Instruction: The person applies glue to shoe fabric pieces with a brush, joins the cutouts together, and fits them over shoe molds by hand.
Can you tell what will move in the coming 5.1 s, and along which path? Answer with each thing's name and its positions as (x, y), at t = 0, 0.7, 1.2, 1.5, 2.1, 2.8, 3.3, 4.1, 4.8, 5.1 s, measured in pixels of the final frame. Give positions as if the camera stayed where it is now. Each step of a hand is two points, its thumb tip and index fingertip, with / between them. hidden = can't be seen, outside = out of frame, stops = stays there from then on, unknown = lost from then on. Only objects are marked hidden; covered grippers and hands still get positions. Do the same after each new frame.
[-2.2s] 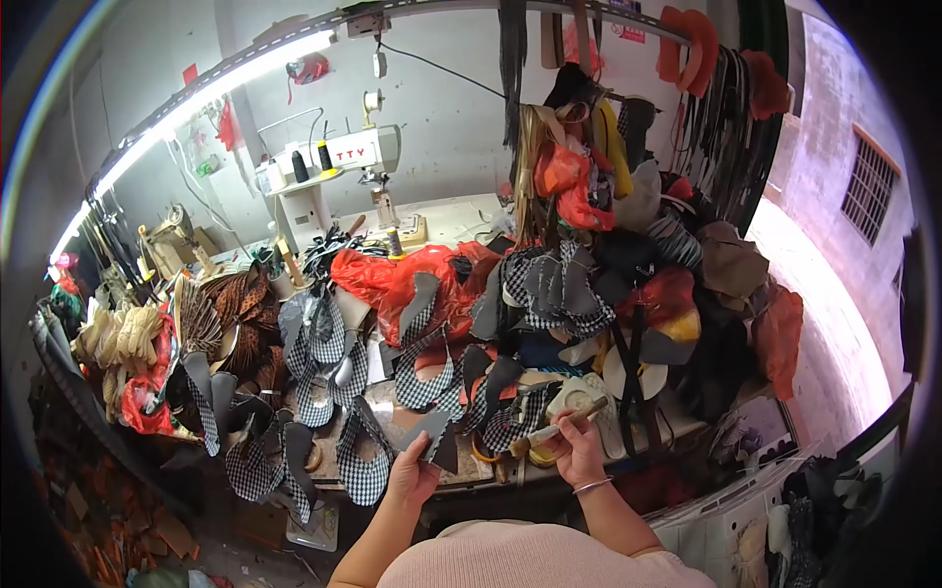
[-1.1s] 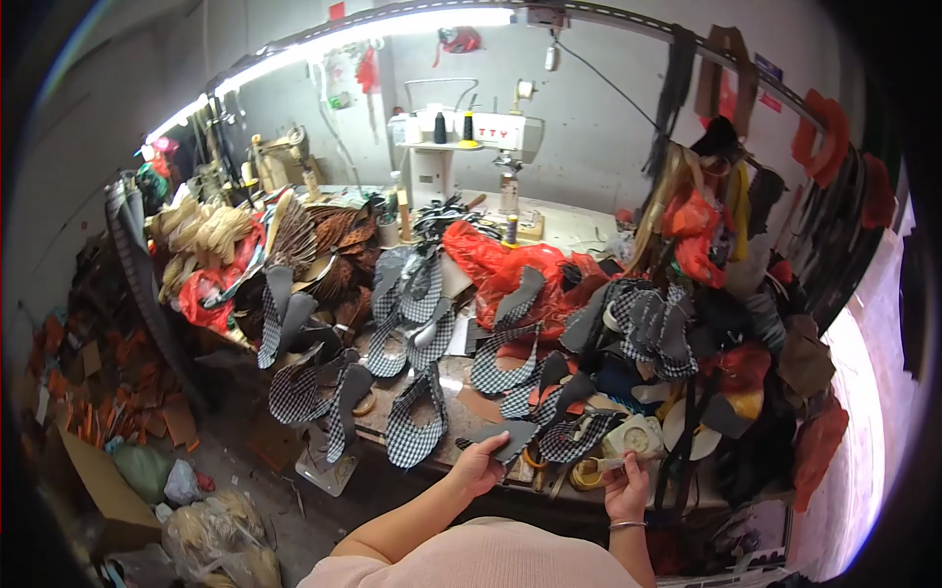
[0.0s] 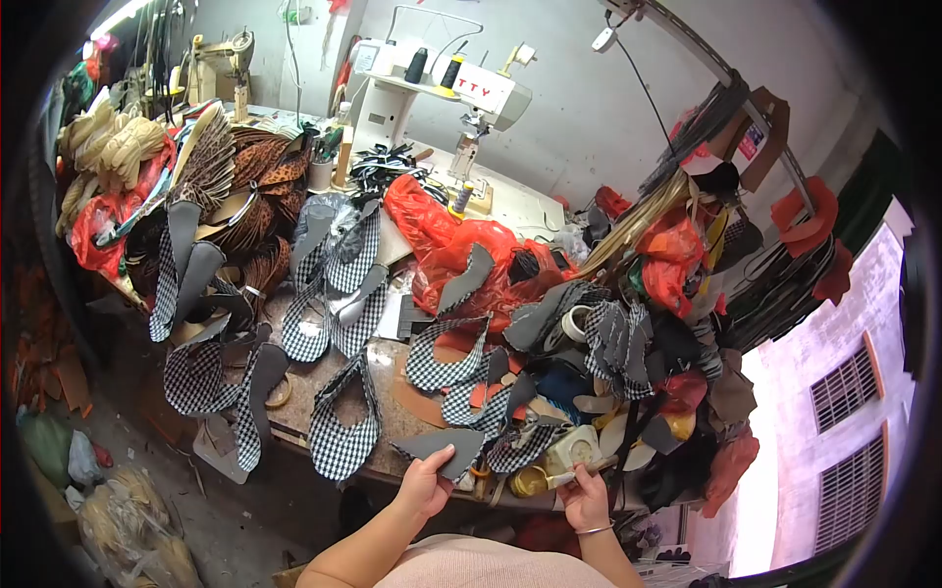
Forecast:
wooden-handled glue brush: (577, 473) (566, 462) (576, 489) (585, 503) (619, 500) (604, 490) (568, 531) (606, 471) (577, 416) (545, 407)
houndstooth shoe upper with gray lining: (445, 447) (441, 440) (446, 461) (455, 468) (481, 461) (472, 464) (463, 454) (459, 463) (454, 422) (424, 382)
left hand: (448, 449)/(453, 442) (446, 440)/(450, 432) (462, 465)/(464, 458) (476, 474)/(480, 468) (514, 478)/(514, 462) (508, 482)/(511, 464) (495, 468)/(500, 459) (471, 466)/(490, 458) (455, 404)/(476, 405) (426, 367)/(442, 364)
right hand: (583, 465)/(579, 463) (569, 457)/(568, 453) (583, 483)/(583, 480) (591, 499)/(588, 495) (613, 502)/(616, 494) (586, 491)/(603, 486) (543, 542)/(560, 531) (586, 477)/(600, 472) (559, 413)/(576, 408) (522, 415)/(536, 404)

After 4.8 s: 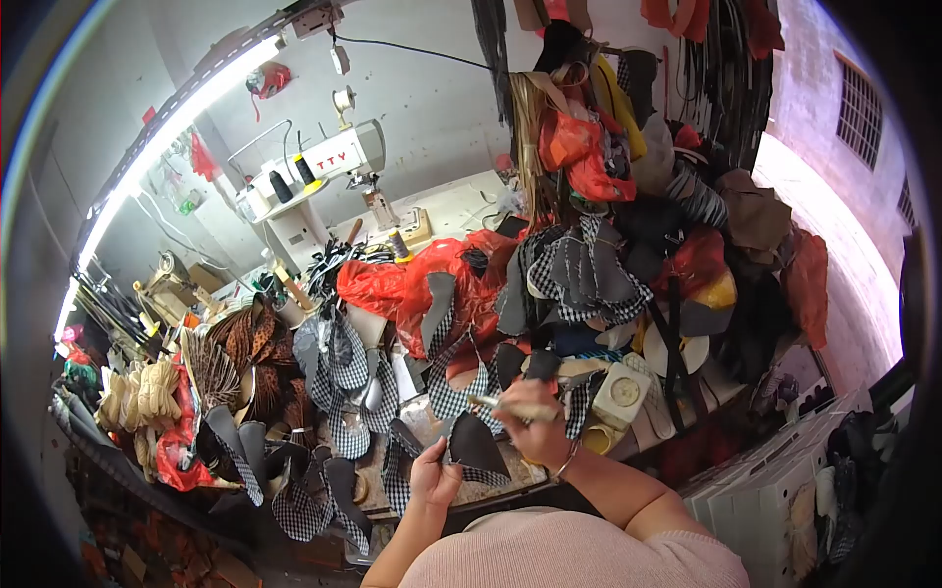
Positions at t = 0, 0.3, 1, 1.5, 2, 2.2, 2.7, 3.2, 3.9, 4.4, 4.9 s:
wooden-handled glue brush: (512, 409) (476, 418) (570, 416) (599, 434) (607, 461) (607, 461) (615, 455) (605, 449) (574, 442) (561, 505) (556, 509)
houndstooth shoe upper with gray lining: (465, 445) (435, 422) (398, 298) (392, 322) stops
houndstooth shoe upper with gray lining: (399, 467) (399, 467) (399, 467) (399, 467) (407, 468) (412, 478) (398, 488) (407, 498) (469, 478) (459, 482) (465, 473)
left hand: (438, 440)/(454, 430) (416, 417)/(428, 407) (367, 285)/(376, 286) (397, 458)/(405, 463) (390, 443)/(406, 441) (421, 436)/(409, 447) (434, 493)/(413, 484) (376, 498)/(404, 478) (486, 477)/(483, 457) (474, 479)/(472, 461) (467, 476)/(465, 463)
right hand: (493, 414)/(503, 404) (457, 436)/(463, 420) (558, 418)/(567, 413) (590, 439)/(594, 431) (598, 466)/(602, 458) (601, 462)/(604, 456) (614, 449)/(615, 448) (614, 437)/(612, 434) (550, 458)/(558, 444) (542, 515)/(548, 504) (534, 517)/(540, 506)

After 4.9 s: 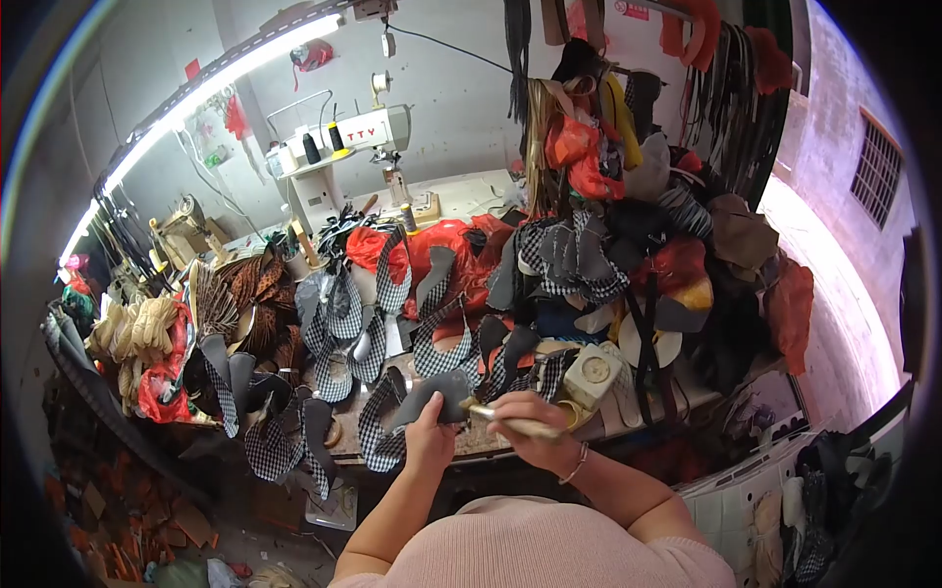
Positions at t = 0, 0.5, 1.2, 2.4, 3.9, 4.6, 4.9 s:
wooden-handled glue brush: (514, 422) (520, 375) (581, 412) (546, 409) (551, 343) (547, 371) (583, 401)
houndstooth shoe upper with gray lining: (436, 398) (444, 403) (454, 409) (473, 414) (355, 235) (374, 256) (374, 256)
left hand: (438, 398)/(437, 388) (434, 402)/(440, 389) (432, 400)/(445, 391) (459, 403)/(474, 395) (331, 225)/(341, 218) (375, 396)/(387, 404) (395, 391)/(400, 395)
right hand: (492, 428)/(498, 414) (499, 386)/(507, 377) (570, 421)/(577, 413) (528, 416)/(536, 407) (552, 337)/(558, 338) (543, 369)/(548, 369) (574, 401)/(579, 400)

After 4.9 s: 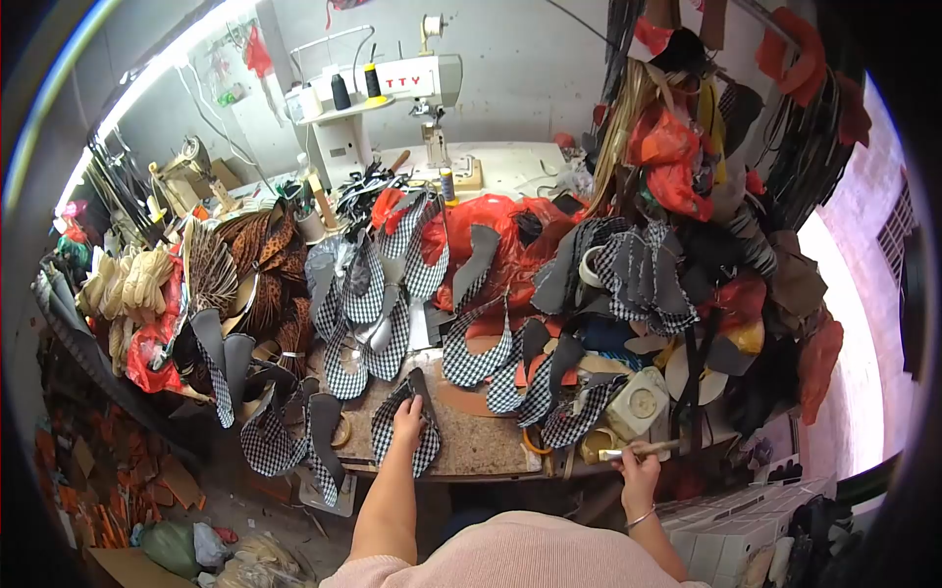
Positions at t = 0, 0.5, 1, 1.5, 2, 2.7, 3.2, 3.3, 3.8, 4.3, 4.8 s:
wooden-handled glue brush: (636, 450) (618, 456) (644, 464) (647, 461) (667, 441) (670, 474) (675, 423) (691, 421) (671, 473) (672, 460) (659, 436)
houndstooth shoe upper with gray lining: (406, 426) (406, 424) (389, 423) (366, 419) (495, 391) (548, 427) (548, 444) (556, 442) (536, 429) (537, 449) (521, 455)
left hand: (419, 397)/(422, 399) (413, 400)/(418, 398) (383, 407)/(377, 406) (349, 420)/(350, 407) (483, 392)/(490, 372) (534, 423)/(556, 402) (542, 437)/(569, 419) (539, 438)/(564, 417) (515, 426)/(539, 402) (508, 443)/(532, 421) (490, 446)/(517, 422)
right hand: (627, 448)/(631, 447) (607, 459)/(615, 455) (639, 461)/(643, 458) (646, 457)/(649, 455) (672, 436)/(674, 425) (645, 486)/(660, 473) (660, 433)/(667, 425) (669, 428)/(676, 422) (648, 480)/(665, 469) (639, 473)/(658, 462) (627, 447)/(641, 433)

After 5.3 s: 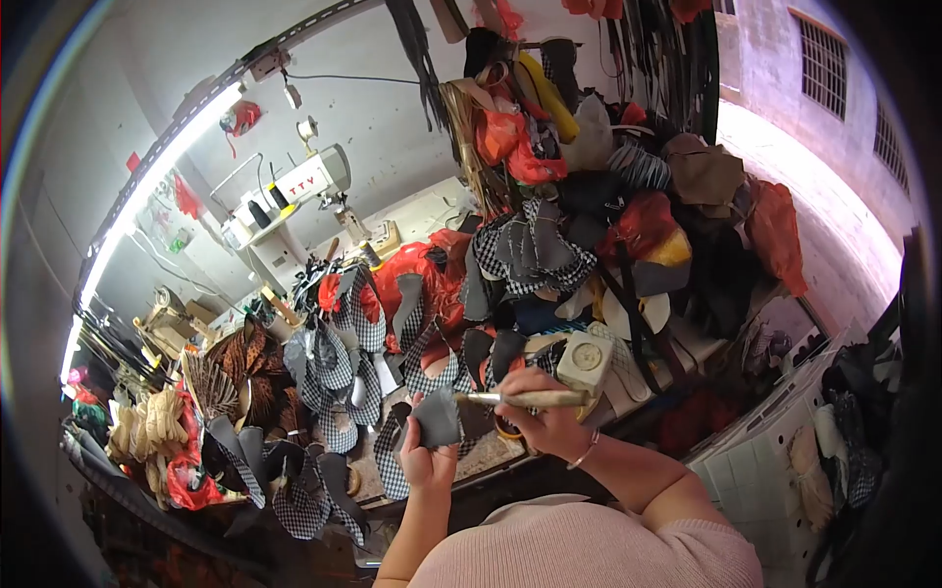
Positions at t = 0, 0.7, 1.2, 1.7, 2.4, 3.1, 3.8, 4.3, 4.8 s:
wooden-handled glue brush: (523, 398) (466, 356) (521, 336) (499, 326) (526, 362) (574, 420) (506, 383) (574, 405) (608, 385)
houndstooth shoe upper with gray lining: (445, 419) (395, 374) (418, 271) (423, 292) stops
houndstooth shoe upper with gray lining: (390, 456) (390, 456) (390, 456) (390, 456) (416, 455) (383, 436) (433, 430) (444, 421) (467, 408)
left hand: (407, 419)/(418, 395) (360, 374)/(371, 359) (386, 260)/(393, 251) (402, 295)/(410, 291) (397, 411)/(403, 411) (324, 474)/(343, 487) (451, 424)/(446, 408) (449, 421)/(459, 414) (451, 401)/(468, 394)
right hand: (500, 408)/(508, 395) (452, 368)/(457, 358) (518, 335)/(522, 333) (491, 329)/(497, 324) (513, 372)/(519, 365) (567, 425)/(572, 415) (487, 393)/(494, 381) (564, 411)/(571, 403) (595, 389)/(596, 389)

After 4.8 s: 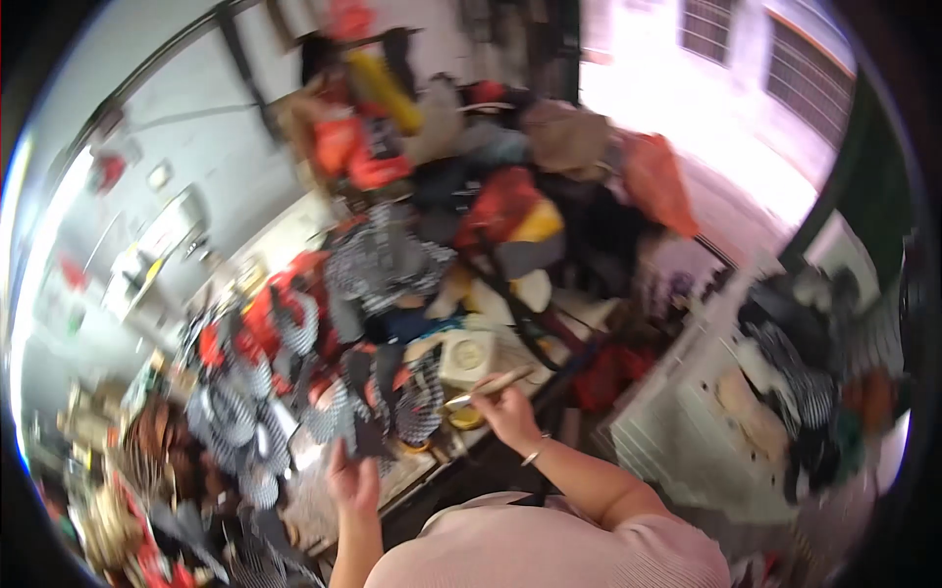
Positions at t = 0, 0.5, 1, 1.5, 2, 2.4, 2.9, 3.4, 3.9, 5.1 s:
wooden-handled glue brush: (487, 388) (442, 465) (434, 462) (434, 402) (436, 397) (469, 388) (460, 388) (454, 387) (467, 388) (480, 387)
houndstooth shoe upper with gray lining: (358, 438) (353, 454) (350, 460) (385, 457) (389, 456) (334, 458) (280, 492) (229, 411) (235, 310) (229, 310)
stack of gray fabric cutouts: (344, 309) (344, 309) (344, 309) (344, 309) (344, 309) (344, 309) (344, 309) (344, 309) (344, 309) (269, 250)
left hand: (334, 440)/(348, 430) (364, 446)/(370, 435) (356, 446)/(361, 437) (365, 448)/(379, 437) (352, 447)/(368, 431) (311, 466)/(321, 450) (264, 494)/(272, 487) (215, 417)/(219, 407) (216, 306)/(218, 298) (266, 271)/(251, 266)
right hand: (474, 397)/(475, 395) (428, 474)/(428, 460) (424, 465)/(427, 453) (419, 419)/(426, 401) (420, 405)/(426, 391) (463, 398)/(467, 387) (456, 402)/(464, 392) (446, 397)/(458, 390) (458, 402)/(467, 393) (468, 397)/(483, 392)

